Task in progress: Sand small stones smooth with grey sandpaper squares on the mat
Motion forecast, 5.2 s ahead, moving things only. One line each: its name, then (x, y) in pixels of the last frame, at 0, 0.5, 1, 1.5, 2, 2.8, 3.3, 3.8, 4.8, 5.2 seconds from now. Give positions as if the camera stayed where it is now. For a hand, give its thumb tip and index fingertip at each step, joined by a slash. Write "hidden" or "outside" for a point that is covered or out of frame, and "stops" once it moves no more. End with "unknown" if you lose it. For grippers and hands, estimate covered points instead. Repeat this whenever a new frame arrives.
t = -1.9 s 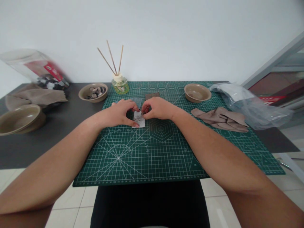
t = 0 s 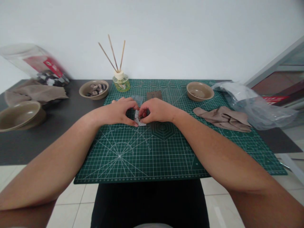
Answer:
small dark stone: (140, 120) (138, 118) (139, 117) (137, 118) (137, 119) (136, 122) (136, 121) (138, 115) (139, 115) (142, 114)
right hand: (142, 122)/(139, 121) (141, 121)/(138, 119) (142, 119)/(138, 117) (140, 120)/(137, 118) (140, 122)/(137, 120) (139, 124)/(136, 123) (137, 123)/(137, 121) (140, 117)/(139, 116) (141, 116)/(140, 115) (144, 116)/(141, 114)

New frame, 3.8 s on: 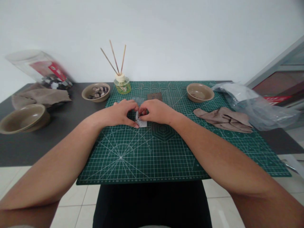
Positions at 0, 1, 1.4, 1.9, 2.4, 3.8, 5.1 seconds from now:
small dark stone: (139, 117) (140, 116) (143, 115) (141, 115) (143, 115) (143, 114) (140, 105)
left hand: (139, 127)/(136, 116) (140, 127)/(138, 116) (140, 127)/(138, 115) (140, 127)/(138, 115) (140, 127)/(139, 115) (140, 127)/(138, 115) (139, 108)/(139, 106)
right hand: (141, 118)/(139, 117) (142, 118)/(141, 116) (145, 117)/(142, 115) (143, 117)/(141, 115) (144, 117)/(142, 115) (145, 115)/(143, 113) (140, 108)/(141, 106)

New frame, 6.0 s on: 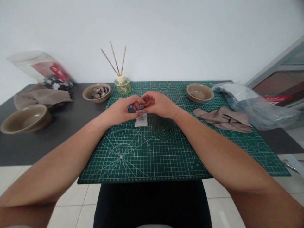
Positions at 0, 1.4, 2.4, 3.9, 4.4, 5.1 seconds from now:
light grey sandpaper square: (141, 118) (150, 104) (138, 101) (174, 102) hidden hidden
small dark stone: (142, 109) (140, 105) (135, 103) (137, 103) (138, 103) (136, 100)
left hand: (141, 114)/(143, 107) (141, 107)/(136, 103) (139, 102)/(132, 99) (139, 105)/(133, 103) (140, 105)/(134, 103) (138, 103)/(131, 101)
right hand: (142, 113)/(140, 104) (144, 103)/(144, 102) (140, 104)/(132, 96) (174, 107)/(172, 105) (166, 105)/(165, 98) (157, 103)/(156, 96)

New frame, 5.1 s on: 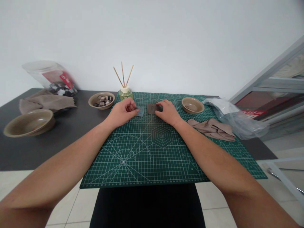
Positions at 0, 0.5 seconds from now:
right hand: (156, 112)/(155, 106) (163, 107)/(158, 100)

